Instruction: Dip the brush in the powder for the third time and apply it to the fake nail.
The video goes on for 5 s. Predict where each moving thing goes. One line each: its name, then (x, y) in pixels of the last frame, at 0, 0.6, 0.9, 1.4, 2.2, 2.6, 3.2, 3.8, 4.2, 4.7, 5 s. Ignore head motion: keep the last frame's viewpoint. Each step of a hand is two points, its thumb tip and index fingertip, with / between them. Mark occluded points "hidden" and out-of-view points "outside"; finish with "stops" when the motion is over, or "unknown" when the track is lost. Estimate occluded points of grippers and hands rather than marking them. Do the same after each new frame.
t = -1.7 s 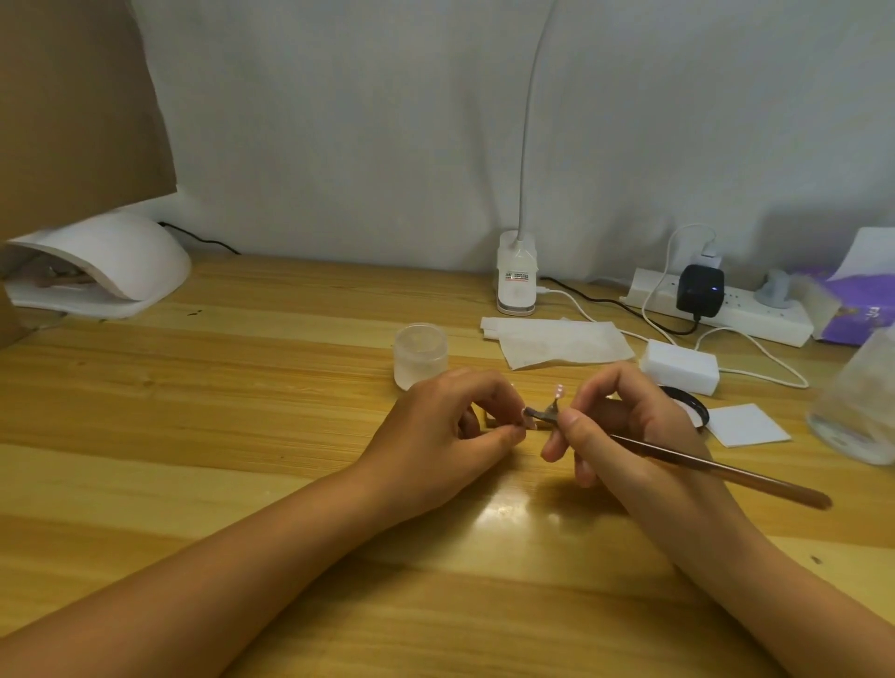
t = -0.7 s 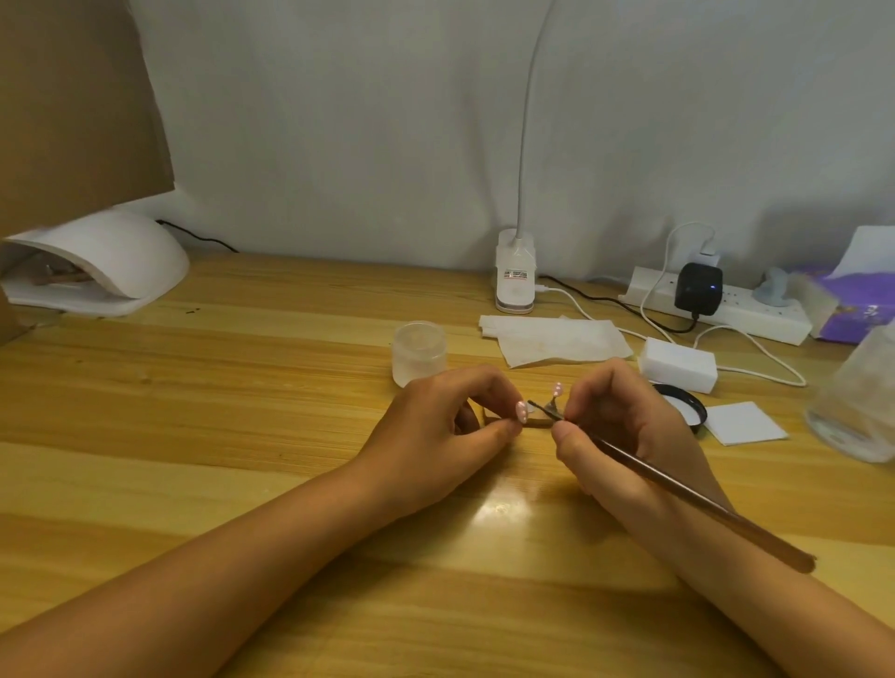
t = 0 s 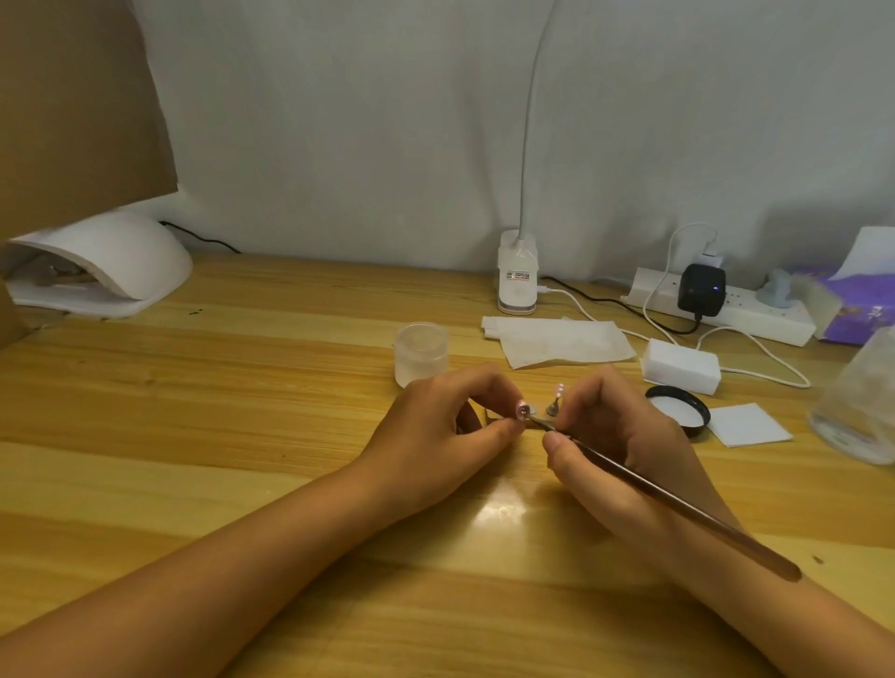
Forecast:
brown nail brush: (661, 495) (667, 495) (662, 489) (664, 476) (628, 472) (619, 473) (616, 459) (615, 466) (608, 469) (602, 466) (600, 461)
wooden nail display rack: (544, 417) (544, 417) (544, 417) (544, 417) (554, 420) (552, 425) (555, 426) (550, 416) (543, 403) (545, 394) (545, 394)
pink fake nail on metal peg: (523, 411) (523, 410) (527, 409) (532, 413) (553, 409) (547, 416) (527, 379) stops
pink fake nail on metal peg: (557, 400) (557, 400) (557, 400) (557, 400) (557, 400) (557, 400) (557, 400) (559, 411) (552, 426) (546, 425) (544, 426)
left hand: (519, 426)/(526, 420) (519, 426)/(527, 417) (519, 425)/(529, 418) (523, 429)/(534, 422) (516, 423)/(511, 384) (515, 436)/(528, 410) (510, 436)/(520, 413) (504, 412)/(500, 386) (498, 401)/(488, 376) (517, 420)/(501, 402) (480, 386)/(463, 355)
right hand: (535, 442)/(557, 425) (533, 439)/(559, 425) (542, 428)/(563, 415) (565, 399)/(570, 381) (552, 422)/(565, 374) (546, 430)/(560, 378) (554, 431)/(567, 372) (551, 422)/(564, 375) (547, 436)/(552, 380) stops

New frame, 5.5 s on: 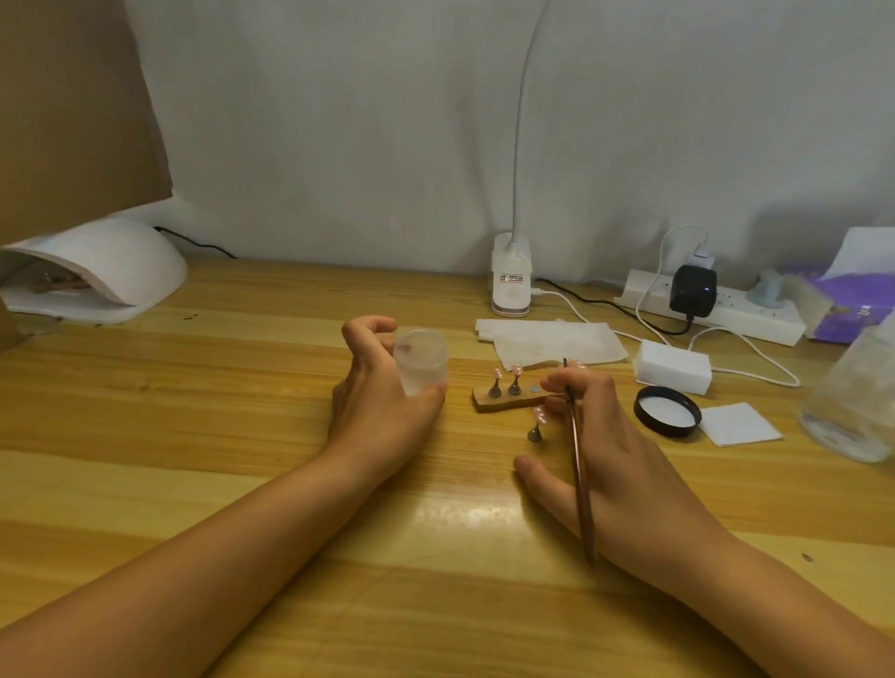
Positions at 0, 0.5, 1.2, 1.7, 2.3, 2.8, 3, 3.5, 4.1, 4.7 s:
brown nail brush: (578, 461) (641, 470) (605, 458) (624, 464) (612, 430) (585, 440) (580, 448) (636, 444) (676, 441) (654, 448)
small frosted jar: (421, 361) (482, 395) (505, 421) (507, 420) (424, 363) stops
pink fake nail on metal peg: (537, 428) (537, 428) (537, 428) (537, 428) (537, 428) (525, 430) (516, 424) stops
left hand: (450, 375)/(396, 321) (512, 435)/(471, 357) (519, 455)/(496, 379) (519, 458)/(497, 378) (450, 373)/(402, 320) (524, 447)/(515, 427) (522, 444)/(517, 429) (516, 440)/(516, 430) stops
right hand: (509, 465)/(541, 376) (587, 408)/(565, 362) (530, 432)/(539, 431) (548, 425)/(553, 427) (551, 412)/(557, 379) (540, 444)/(549, 390) (530, 449)/(538, 392) (556, 387)/(562, 372) (562, 413)/(582, 426) (543, 416)/(559, 429)

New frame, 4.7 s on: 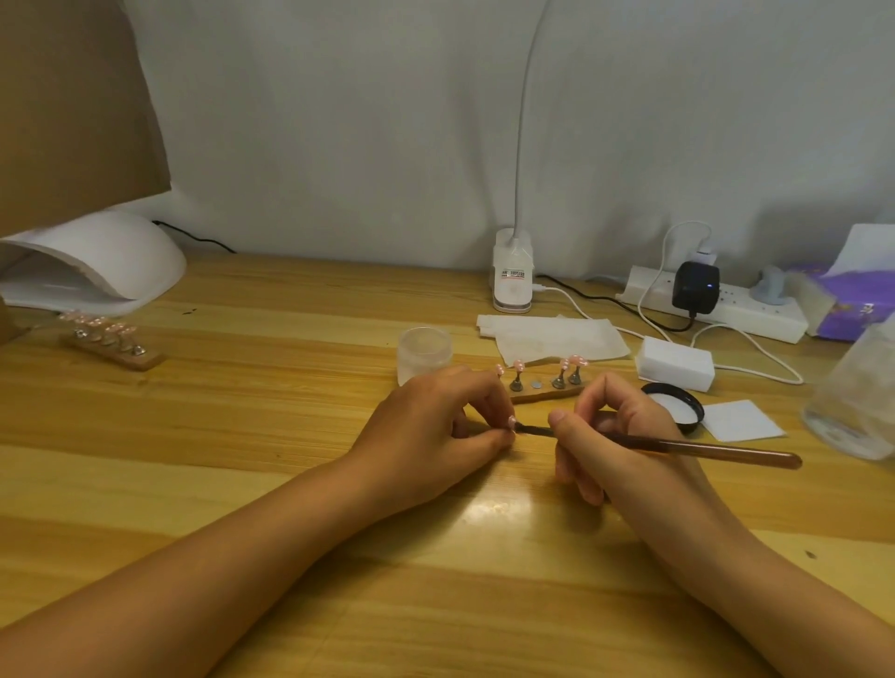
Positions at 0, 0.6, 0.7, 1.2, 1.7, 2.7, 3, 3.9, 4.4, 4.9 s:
brown nail brush: (657, 445) (653, 465) (660, 463) (658, 464) (657, 463) (650, 462) (670, 458) (655, 464) stops
right hand: (545, 413)/(562, 425) (531, 433)/(552, 432) (537, 438)/(556, 436) (534, 438)/(555, 437) (532, 435)/(553, 433) (528, 429)/(549, 430) (539, 428)/(559, 428) (530, 430)/(551, 431) (530, 436)/(550, 433) (534, 428)/(556, 433)

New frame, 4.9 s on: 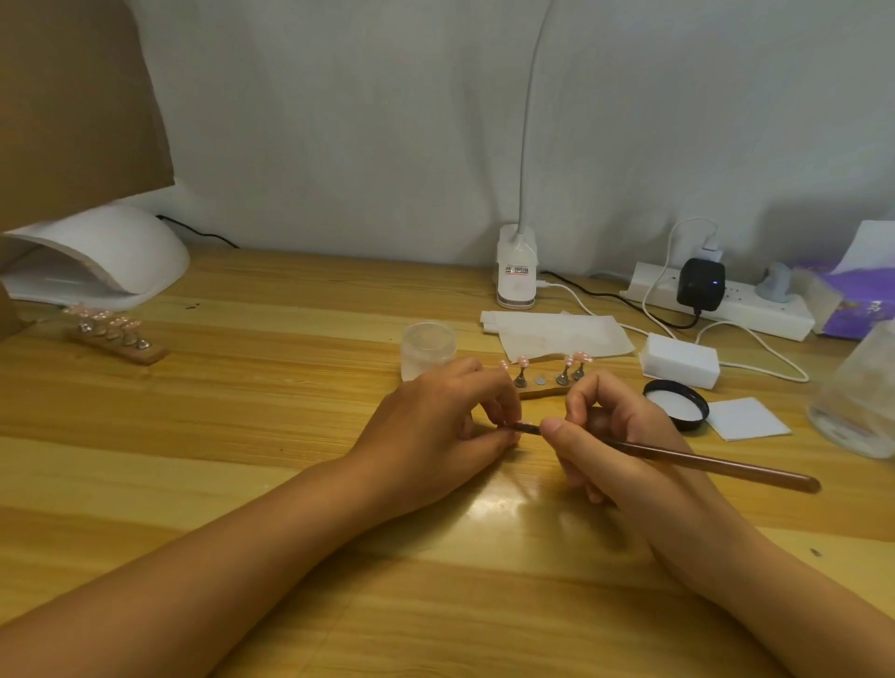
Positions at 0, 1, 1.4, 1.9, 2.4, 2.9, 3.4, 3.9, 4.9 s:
right hand: (538, 424)/(561, 429) (545, 427)/(566, 427) (534, 430)/(557, 430) (533, 423)/(556, 427) (530, 428)/(550, 427) (536, 426)/(557, 427) (542, 424)/(562, 426) (543, 423)/(563, 425) (549, 401)/(567, 404)

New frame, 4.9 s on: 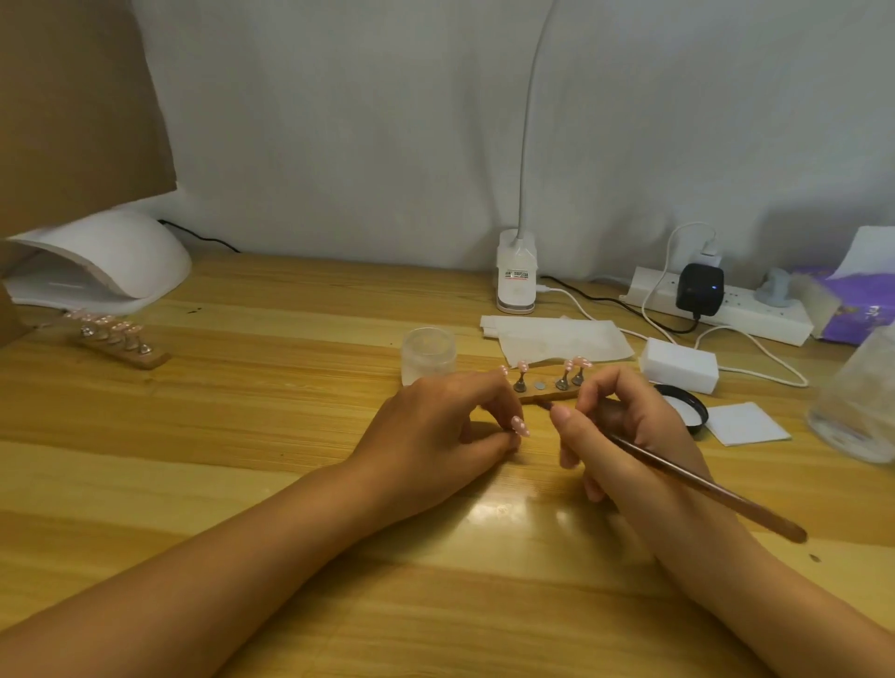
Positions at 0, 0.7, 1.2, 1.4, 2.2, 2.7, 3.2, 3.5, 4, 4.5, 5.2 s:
brown nail brush: (671, 470) (609, 476) (648, 443) (635, 453) (621, 455) (622, 453) (621, 442) (623, 443) (618, 449) (603, 472) (592, 482)
wooden nail display rack: (540, 391) (540, 391) (540, 391) (540, 391) (554, 421) (556, 423) (554, 424) (552, 422) (552, 422) (553, 417) (550, 395)
pink fake nail on metal peg: (519, 425) (528, 431) (576, 395) (563, 415) (558, 407) (559, 408) (558, 377) stops
pink fake nail on metal peg: (564, 376) (564, 376) (564, 376) (564, 376) (564, 376) (564, 376) (585, 415) (583, 413) (578, 412) (570, 420) (537, 427)
left hand: (519, 438)/(523, 429) (531, 448)/(510, 403) (515, 421)/(501, 371) (519, 419)/(504, 370) (500, 429)/(513, 390) (498, 428)/(513, 391) (498, 424)/(506, 386) (498, 420)/(502, 383) (509, 421)/(488, 391) (545, 459)/(552, 424) (536, 445)/(544, 410)
right hand: (548, 405)/(567, 409) (522, 424)/(523, 378) (564, 400)/(592, 346) (554, 411)/(572, 362) (548, 420)/(562, 367) (549, 417)/(564, 366) (569, 420)/(584, 362) (574, 414)/(587, 364) (571, 420)/(577, 363) (555, 435)/(565, 369) (537, 440)/(538, 380)

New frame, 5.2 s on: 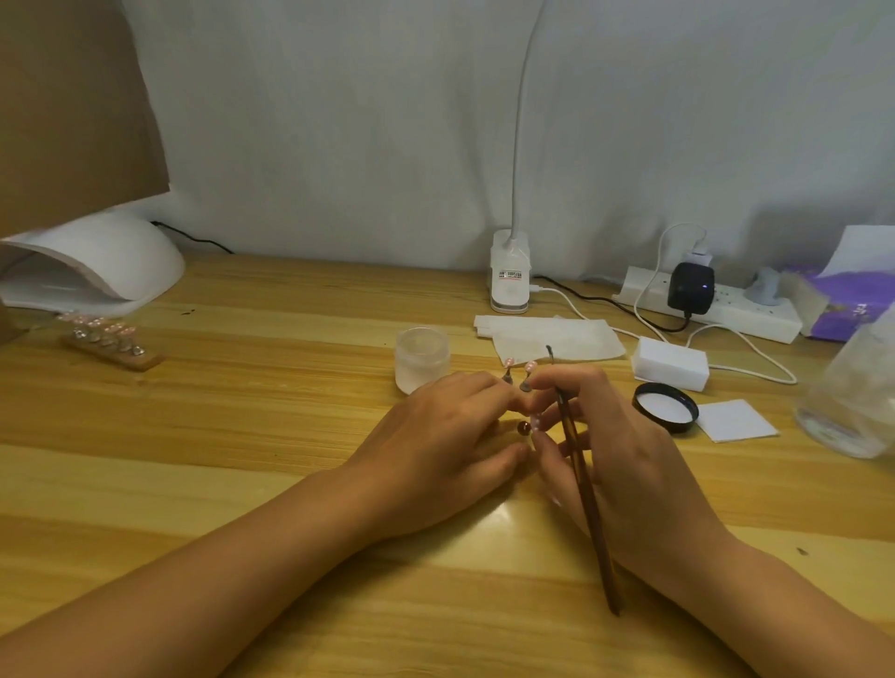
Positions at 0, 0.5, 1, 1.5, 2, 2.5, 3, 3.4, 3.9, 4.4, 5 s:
brown nail brush: (583, 479) (576, 482) (571, 477) (597, 468) (681, 443) (656, 448) (656, 456) (652, 463) (661, 451) (677, 435) (660, 438)
pink fake nail on metal peg: (529, 425) (518, 423) (511, 419) (514, 410) (512, 420) stops
left hand: (528, 443)/(536, 408) (515, 432)/(521, 424) (511, 429)/(511, 423) (516, 427)/(510, 426) (507, 435)/(512, 428) (509, 435)/(509, 424) (511, 437)/(510, 427) (511, 440)/(507, 428) (516, 434)/(504, 425) (515, 435)/(522, 421) (510, 435)/(518, 425)
right hand: (529, 438)/(530, 378) (525, 437)/(528, 384) (520, 448)/(532, 394) (542, 408)/(535, 369) (563, 387)/(541, 397) (536, 408)/(551, 414) (534, 430)/(548, 434) (525, 434)/(543, 435) (545, 405)/(547, 398) (562, 401)/(578, 414) (549, 404)/(568, 423)

